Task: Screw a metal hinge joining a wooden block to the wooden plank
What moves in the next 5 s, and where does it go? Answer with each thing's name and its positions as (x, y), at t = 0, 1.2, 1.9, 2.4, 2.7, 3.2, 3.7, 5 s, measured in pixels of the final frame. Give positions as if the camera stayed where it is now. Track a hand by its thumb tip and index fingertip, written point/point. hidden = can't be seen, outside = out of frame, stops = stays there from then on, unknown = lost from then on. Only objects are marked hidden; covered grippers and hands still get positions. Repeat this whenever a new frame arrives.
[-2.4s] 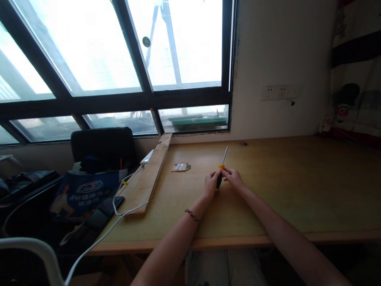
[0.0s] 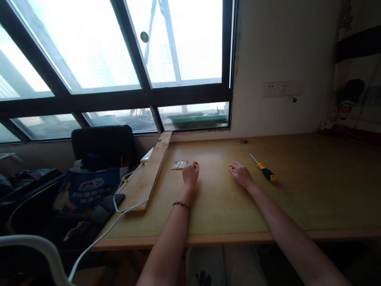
bunch of small screws: hidden hidden (192, 164) (194, 165) (202, 163) (205, 167) (206, 167) (222, 169)
left hand: (198, 165)/(198, 166) (192, 167)/(190, 166) (191, 165)/(190, 166) (192, 166)/(190, 167) (201, 163)/(200, 164) (204, 167)/(204, 166) (208, 168)/(207, 165) (223, 171)/(221, 168)
right hand: (231, 169)/(229, 167) (228, 170)/(227, 170) (227, 170)/(226, 171) (227, 170)/(226, 170) (226, 170)/(225, 170) (226, 170)/(224, 171) (225, 170)/(224, 170) (223, 172)/(222, 171)

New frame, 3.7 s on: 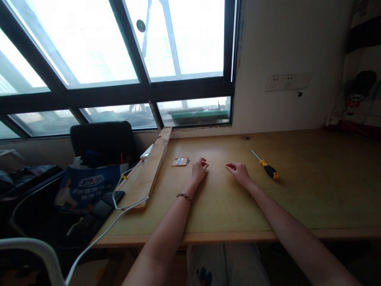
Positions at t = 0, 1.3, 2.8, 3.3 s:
bunch of small screws: (207, 164) (223, 167) hidden hidden
left hand: (209, 165)/(208, 162) (225, 168)/(222, 165) (188, 163)/(187, 161) (188, 163)/(188, 161)
right hand: (227, 167)/(226, 167) (224, 169)/(223, 168) (254, 165)/(256, 165) (258, 165)/(256, 165)

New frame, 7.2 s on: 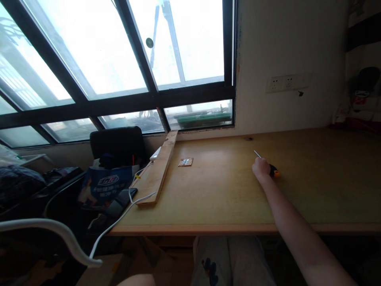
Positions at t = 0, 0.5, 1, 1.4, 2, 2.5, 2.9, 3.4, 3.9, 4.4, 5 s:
long wooden plank: (160, 168) (160, 168) (160, 168) (160, 168) (156, 167) (166, 163) (209, 156) (220, 159) (220, 163) (220, 163) (221, 157)
right hand: (258, 165)/(257, 164) (255, 164)/(256, 164) (237, 160)/(240, 166) (184, 187)/(183, 185) (155, 200)/(159, 185) (168, 182)/(172, 176) (212, 170)/(212, 168) (226, 174)/(225, 171) (225, 176)/(225, 174) (229, 172)/(228, 172) (229, 166)/(230, 169)

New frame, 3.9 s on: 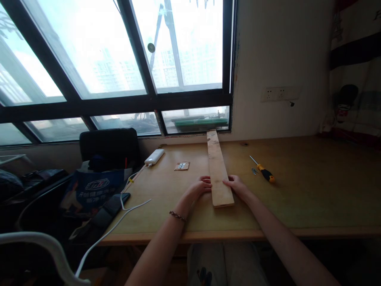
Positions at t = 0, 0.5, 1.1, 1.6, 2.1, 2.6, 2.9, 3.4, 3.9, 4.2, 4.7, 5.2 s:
small wooden block: (182, 167) (182, 167) (182, 167) (182, 167) (183, 167) (186, 167) (196, 165) (215, 167) (213, 162) (221, 170) (211, 164) (215, 168)
metal hinge: (183, 166) (183, 166) (183, 166) (183, 166) (183, 166) (185, 166) (196, 164) (218, 169) (221, 168) stops
left hand: (212, 187)/(211, 179) (213, 182)/(214, 178) (207, 176)/(206, 183) (189, 166)/(186, 163) (189, 167)/(181, 163) (190, 166)/(184, 162) (200, 164)/(195, 161) (218, 173)/(215, 165) (213, 166)/(203, 158) (212, 167)/(212, 168) (204, 164)/(201, 165) (211, 164)/(212, 168)
right hand: (222, 181)/(222, 179) (226, 177)/(225, 177) (226, 171)/(227, 174) (224, 167)/(227, 165) (225, 169)/(229, 164) (227, 169)/(231, 165) (229, 162)/(229, 160) (219, 168)/(221, 167) (220, 169)/(219, 167) (218, 173)/(218, 171) (221, 167)/(224, 168) (220, 167)/(220, 168)

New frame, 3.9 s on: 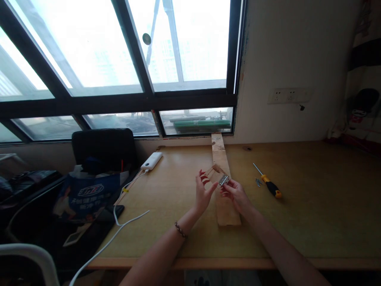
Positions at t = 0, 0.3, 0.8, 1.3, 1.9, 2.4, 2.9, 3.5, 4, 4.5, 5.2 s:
small wooden block: (215, 174) (224, 182) (212, 175) (217, 181) (210, 177) (210, 177) (210, 177) (202, 171) (206, 164) stops
metal hinge: (224, 181) (224, 183) (224, 185) (225, 184) (226, 182) (226, 182) (227, 184) (232, 176) (219, 160) (215, 162) (213, 164)
left hand: (216, 182)/(205, 171) (214, 182)/(214, 182) (206, 178)/(202, 177) (213, 179)/(214, 182) (206, 178)/(203, 182) (207, 178)/(204, 183) (207, 178)/(205, 182) (199, 172)/(200, 172) (206, 163)/(204, 164) (212, 164)/(210, 164) (212, 164)/(211, 166)
right hand: (223, 185)/(222, 182) (221, 190)/(221, 187) (225, 183)/(227, 184) (223, 183)/(223, 183) (224, 184)/(225, 182) (224, 183)/(225, 180) (228, 179)/(227, 181) (228, 175)/(230, 174) (216, 160)/(218, 158) (215, 163)/(215, 161) (214, 162)/(214, 160)

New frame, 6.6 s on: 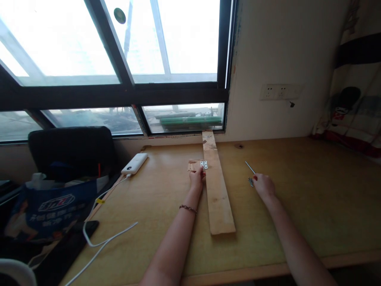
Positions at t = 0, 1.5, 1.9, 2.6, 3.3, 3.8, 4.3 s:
small silver screw: (254, 178) (210, 160) (203, 162) stops
small silver screw: hidden hidden hidden hidden hidden (251, 177) (209, 160)
right hand: (255, 178)/(253, 180) (210, 159)/(211, 159) (203, 160)/(204, 159) (214, 160)/(215, 157) (254, 177)/(252, 179) (253, 176)/(251, 176) (207, 159)/(209, 160)

